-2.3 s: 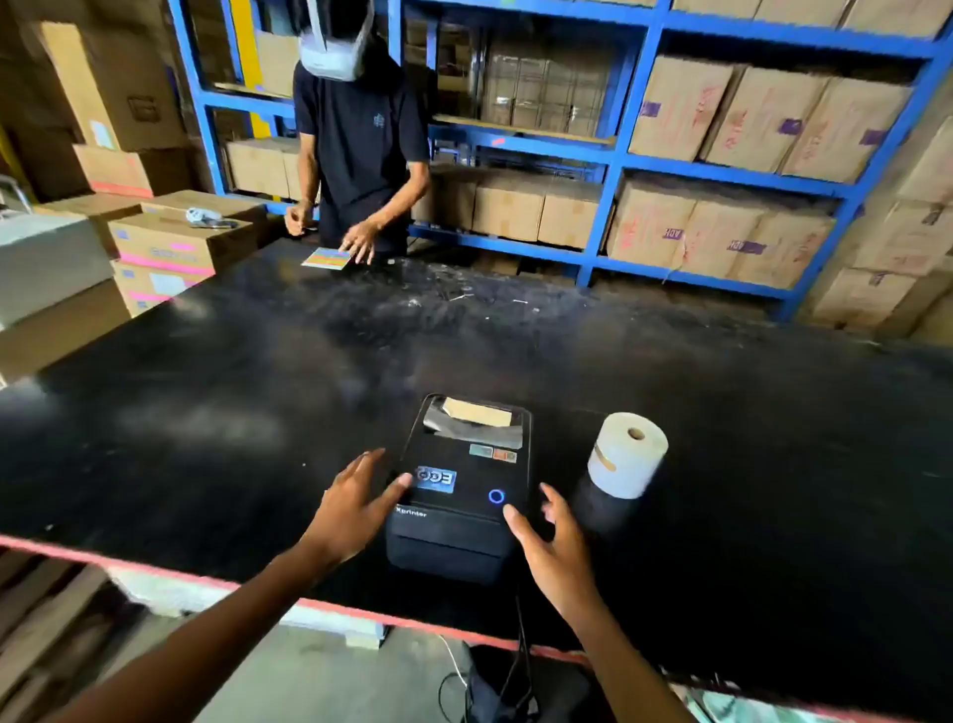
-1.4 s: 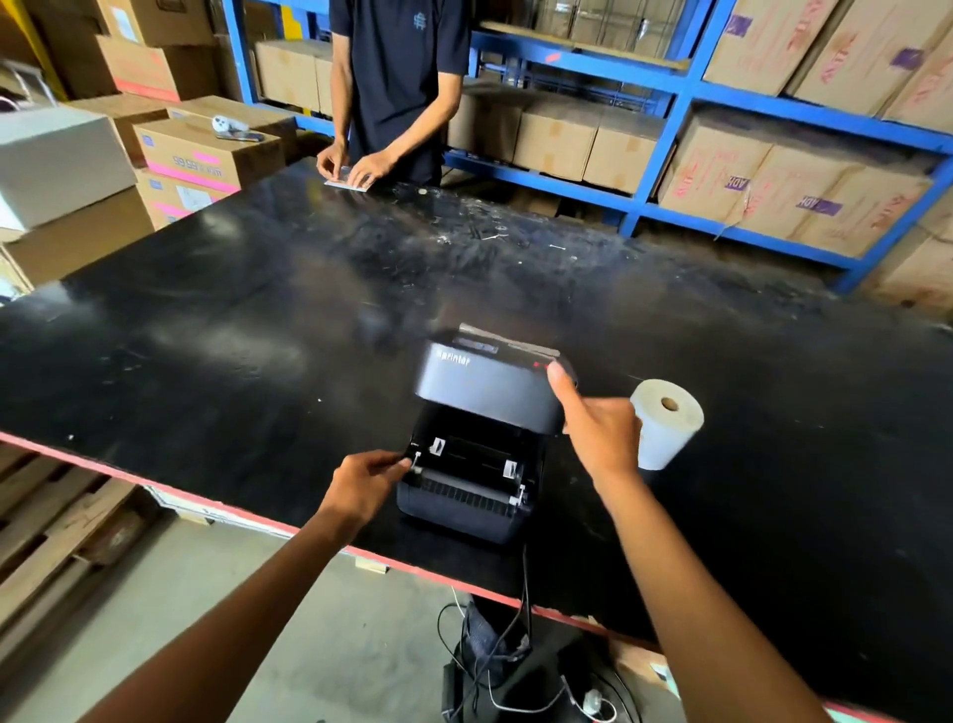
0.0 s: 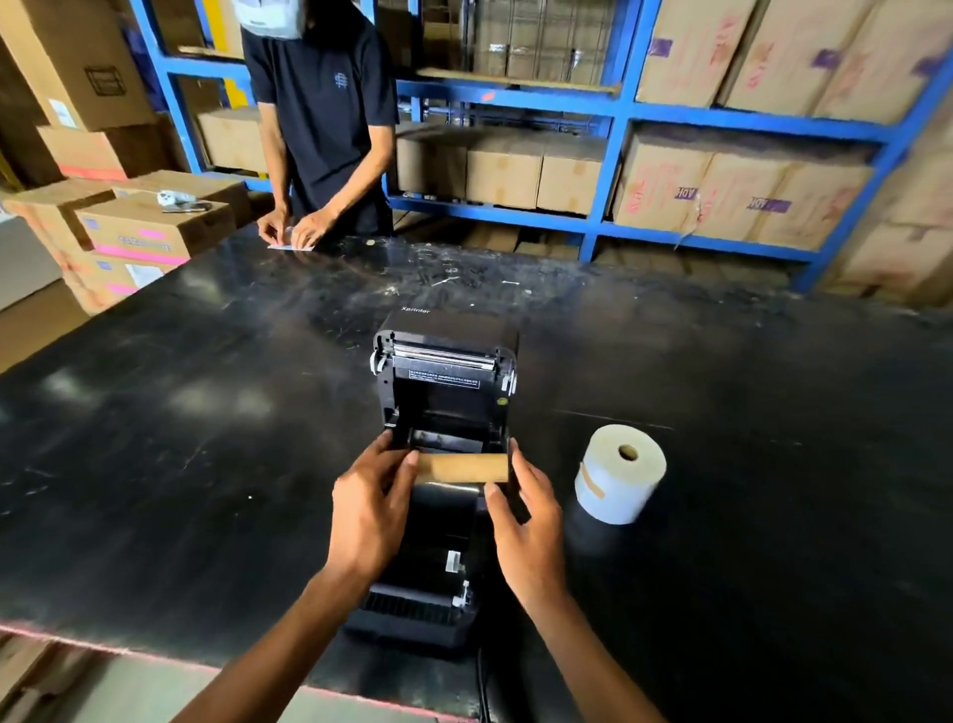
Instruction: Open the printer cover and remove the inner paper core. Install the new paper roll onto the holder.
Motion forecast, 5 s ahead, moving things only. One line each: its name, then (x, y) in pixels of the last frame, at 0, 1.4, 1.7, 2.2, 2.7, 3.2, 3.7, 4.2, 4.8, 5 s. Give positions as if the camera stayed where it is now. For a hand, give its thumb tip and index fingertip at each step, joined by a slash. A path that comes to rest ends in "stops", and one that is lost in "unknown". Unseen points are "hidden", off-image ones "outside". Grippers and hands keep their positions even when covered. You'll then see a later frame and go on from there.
brown cardboard core: (462, 468) (632, 574) (600, 548) (626, 583) stops
white paper roll: (619, 474) (619, 474) (619, 474) (619, 474) (622, 467) (661, 487) (716, 509) (681, 499) (648, 502) (638, 504)
black plastic roll spindle: (509, 467) (687, 575) (662, 591) (638, 614) stops
black spindle end disc: (410, 467) (613, 533) stops
strip of brown tape: (590, 482) (590, 482) (590, 482) (590, 482) (626, 479) (669, 476) (753, 523) (779, 579) (770, 612) (767, 622)
left hand: (412, 457)/(417, 456) (628, 578)/(623, 561) (589, 551)/(582, 539) (589, 499)/(592, 513) (571, 452)/(596, 475) (641, 455)/(655, 486) (719, 502)/(715, 510) (682, 480)/(679, 502) (637, 490)/(646, 501) (625, 491)/(635, 501)
right hand: (487, 483)/(505, 444) (715, 569)/(709, 543) (703, 578)/(700, 559) (687, 550)/(693, 533) (604, 475)/(630, 455) (693, 490)/(691, 495) (762, 507)/(746, 488) (782, 556)/(795, 570) (693, 593)/(697, 598) (691, 598)/(704, 600)

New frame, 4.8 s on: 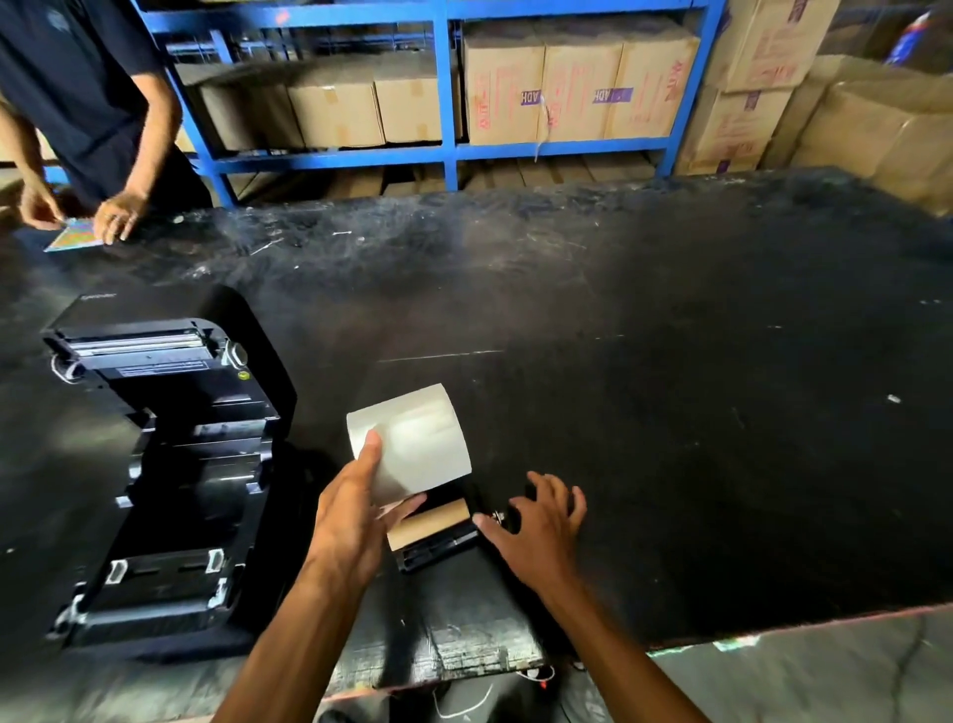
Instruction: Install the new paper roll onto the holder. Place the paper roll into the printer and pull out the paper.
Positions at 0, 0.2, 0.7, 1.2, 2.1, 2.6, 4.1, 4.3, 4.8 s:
white paper roll: (410, 441) (399, 447) (408, 423) (424, 415) (459, 393) (483, 418) (239, 462) (159, 476) (99, 465)
black plastic roll spindle: (444, 547) (444, 547) (526, 412) (497, 407) (417, 386) (438, 410) hidden hidden hidden
black spindle end disc: (392, 480) (392, 480) (392, 480) (392, 480) (392, 480) (401, 473) (98, 478) outside hidden
strip of brown tape: (544, 511) (547, 520) (553, 539) stops
left hand: (379, 435)/(398, 443) (368, 440)/(385, 446) (369, 419)/(390, 423) (387, 410)/(405, 403) (385, 379)/(401, 374) (408, 487)/(397, 468) (151, 476)/(160, 444) (61, 470)/(113, 461) (53, 473)/(88, 461)
right hand: (482, 514)/(506, 512) (488, 518)/(504, 515) (568, 408)/(568, 416) (501, 411)/(507, 386) (484, 364)/(473, 376) (514, 388)/(502, 399) (253, 434)/(267, 410) (183, 452)/(218, 414) (76, 447)/(145, 391)

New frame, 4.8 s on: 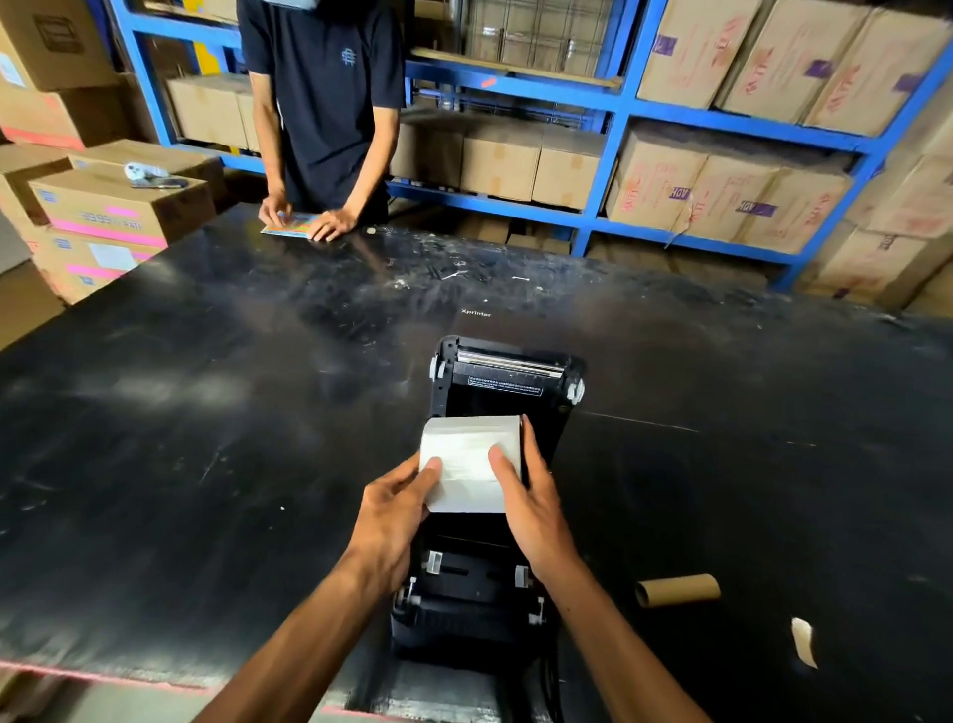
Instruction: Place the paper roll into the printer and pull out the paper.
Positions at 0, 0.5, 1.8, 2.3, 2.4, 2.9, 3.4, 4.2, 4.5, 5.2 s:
white paper roll: (471, 464) (482, 479) (489, 494) stops
left hand: (442, 462)/(455, 457) (453, 490)/(459, 466) (452, 504)/(447, 511) (447, 514)/(436, 515) (446, 518)/(436, 522) (437, 539)/(431, 527) (428, 540)/(433, 525) stops
right hand: (484, 447)/(518, 408) (501, 483)/(528, 442) (521, 523)/(527, 542) (521, 535)/(526, 555) (520, 540)/(523, 557) (520, 557)/(516, 569) (513, 554)/(510, 566) stops

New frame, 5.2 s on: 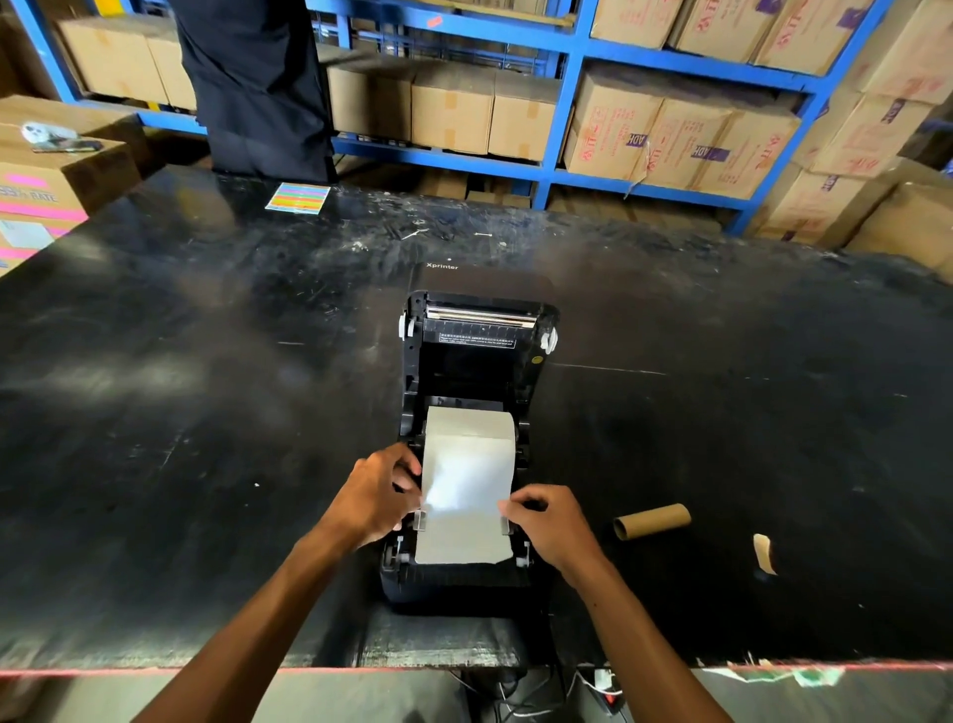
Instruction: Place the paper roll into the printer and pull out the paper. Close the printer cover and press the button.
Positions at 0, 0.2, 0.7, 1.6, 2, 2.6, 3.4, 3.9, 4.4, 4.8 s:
black label printer cover: (478, 329) (478, 329) (478, 329) (478, 329) (478, 329) (478, 329) (465, 332) (468, 447) (470, 474) (470, 474)
white paper roll: (469, 453) (468, 454) (468, 459) (482, 481) (487, 498) (484, 499) (469, 641) stops
left hand: (418, 495)/(419, 478) (417, 492)/(414, 474) (415, 493)/(411, 473) (430, 599)/(428, 616) (433, 641)/(434, 646) (409, 620)/(399, 611) (375, 515)/(394, 549) (353, 496)/(359, 506) (396, 519)/(365, 524) (393, 530)/(404, 569)
right hand: (494, 499)/(493, 510) (501, 510)/(506, 509) (495, 554)/(493, 554) (506, 593)/(506, 601) (503, 645)/(515, 644) (495, 665)/(495, 643) (504, 309)/(506, 298) (502, 500)/(538, 414) (528, 533)/(550, 466) (523, 537)/(511, 515)

